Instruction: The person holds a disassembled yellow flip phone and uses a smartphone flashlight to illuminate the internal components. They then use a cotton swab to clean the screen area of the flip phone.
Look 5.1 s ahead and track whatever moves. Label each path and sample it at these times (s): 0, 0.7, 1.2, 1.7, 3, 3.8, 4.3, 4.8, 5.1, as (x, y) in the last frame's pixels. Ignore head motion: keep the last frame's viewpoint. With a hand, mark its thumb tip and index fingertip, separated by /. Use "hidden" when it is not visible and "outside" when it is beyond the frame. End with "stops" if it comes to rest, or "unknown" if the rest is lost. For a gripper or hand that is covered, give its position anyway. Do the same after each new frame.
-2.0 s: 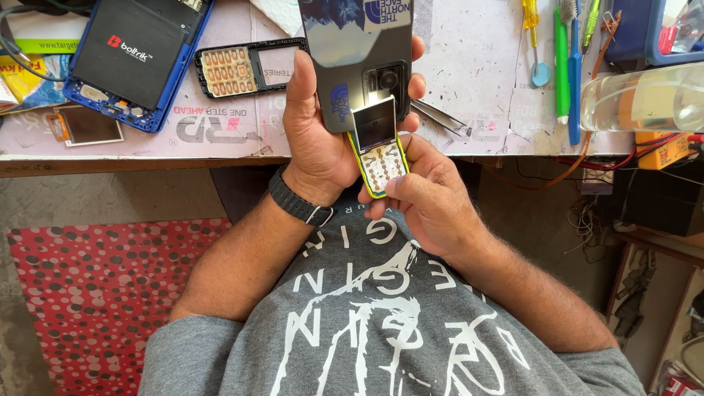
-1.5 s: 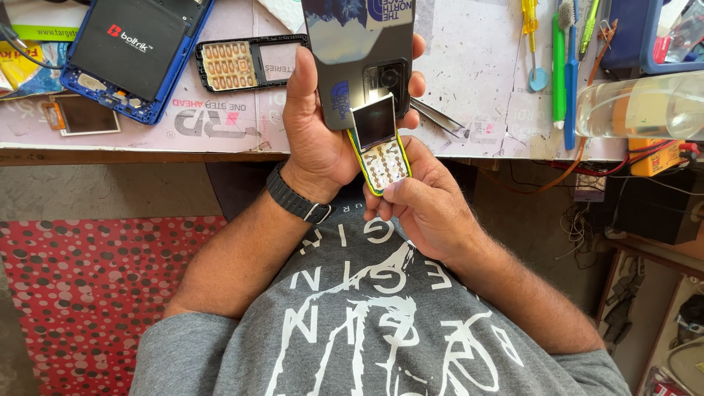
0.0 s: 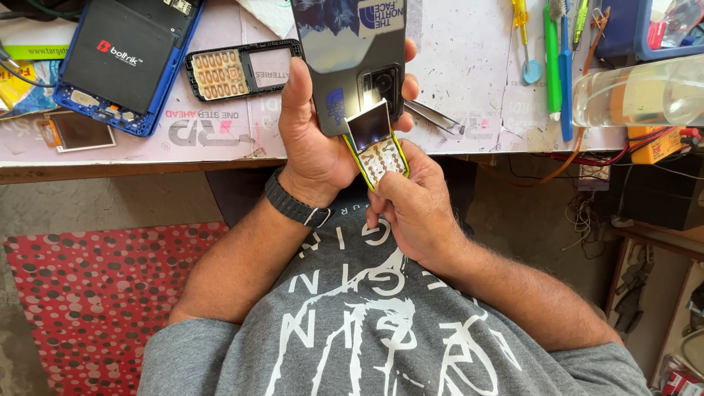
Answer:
dark smartphone with North Face case: (352, 51) (354, 48) (356, 49) (354, 48) (358, 51) (359, 36) (357, 45) stops
right hand: (379, 185)/(369, 161) (379, 184)/(368, 163) (381, 183)/(368, 163) (381, 184)/(369, 166) (385, 155)/(366, 161) (391, 159)/(367, 158) stops

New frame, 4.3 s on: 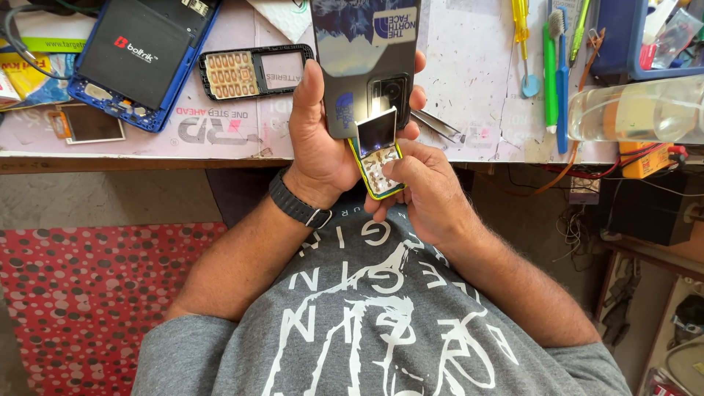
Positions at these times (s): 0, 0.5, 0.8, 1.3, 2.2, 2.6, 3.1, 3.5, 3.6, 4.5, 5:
left hand: (297, 67)/(398, 58) (302, 70)/(396, 56) (299, 72)/(395, 55) (297, 73)/(390, 51) (306, 78)/(399, 58) (307, 73)/(402, 58) stops
right hand: (391, 166)/(369, 165) (391, 171)/(369, 174) (391, 167)/(370, 172) (406, 153)/(367, 167) (394, 165)/(370, 163) (406, 166)/(372, 154) (405, 166)/(375, 158) (400, 162)/(371, 161) (401, 164)/(370, 162) (394, 165)/(377, 169) (394, 165)/(376, 165)

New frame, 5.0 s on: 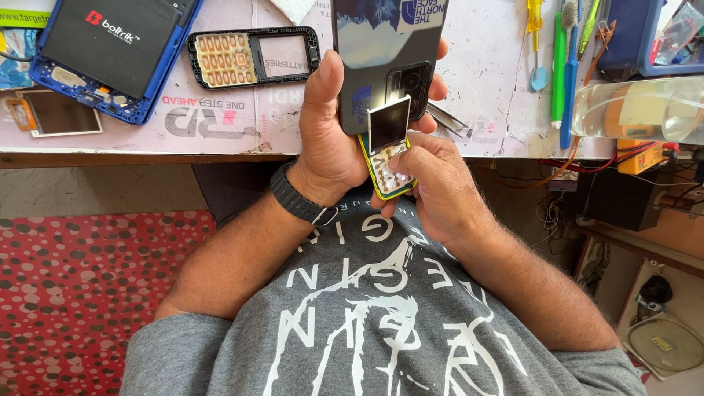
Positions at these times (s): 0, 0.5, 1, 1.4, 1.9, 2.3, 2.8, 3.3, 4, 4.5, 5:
dark smartphone with North Face case: (388, 43) (389, 42) (388, 45) (388, 46) (386, 43) (383, 41) (382, 40) (387, 45) (387, 46) (393, 57) (402, 59)
left hand: (315, 60)/(418, 47) (317, 62)/(418, 47) (318, 66)/(420, 49) (317, 65)/(419, 51) (314, 68)/(418, 51) (312, 65)/(416, 50) (311, 54)/(414, 46) (315, 60)/(420, 52) (314, 64)/(420, 51) (328, 83)/(427, 64) (340, 93)/(427, 70)

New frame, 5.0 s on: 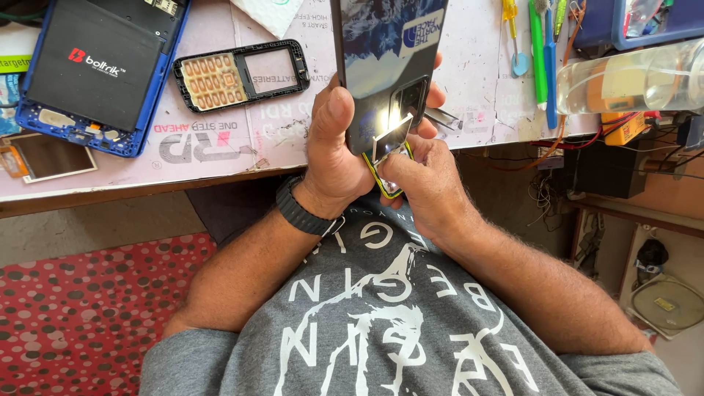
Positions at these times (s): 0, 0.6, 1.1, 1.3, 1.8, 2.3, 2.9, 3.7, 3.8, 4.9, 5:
dark smartphone with North Face case: (387, 61) (385, 58) (386, 59) (383, 56) (370, 48) (364, 47) (364, 43) (361, 43) (358, 43) stops
disassembled yellow keypad phone: (391, 157) (390, 153) (389, 154) (391, 155) (384, 152) (379, 148) (379, 146) (375, 150) stops
left hand: (332, 101)/(412, 68) (323, 89)/(412, 61) (328, 95)/(410, 62) (320, 88)/(412, 60) (303, 71)/(402, 49) (294, 61)/(390, 50) stops
right hand: (385, 161)/(374, 164) (385, 164)/(376, 163) (383, 160)/(375, 164) (384, 165)/(375, 166) (402, 164)/(373, 160) (395, 160)/(373, 166) (391, 156)/(374, 163) (388, 156)/(373, 168) stops

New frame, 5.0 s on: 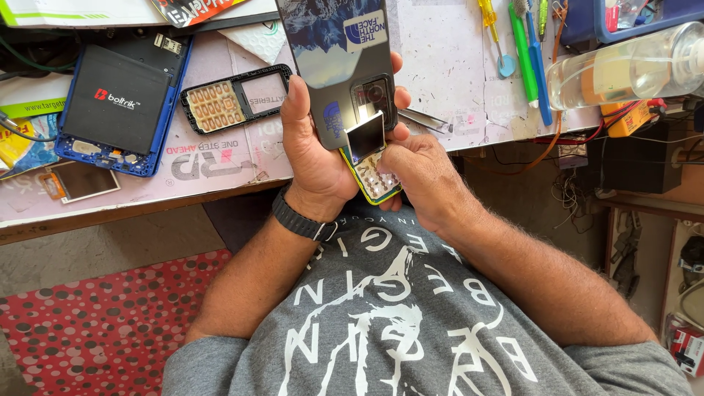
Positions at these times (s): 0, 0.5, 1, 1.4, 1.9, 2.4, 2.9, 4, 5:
right hand: (380, 161)/(368, 174) (381, 161)/(369, 174) (385, 167)/(373, 176) (381, 165)/(366, 170) (380, 162)/(364, 149) (382, 168)/(362, 154) (378, 163)/(363, 156) (387, 173)/(373, 175) (382, 169)/(374, 169)

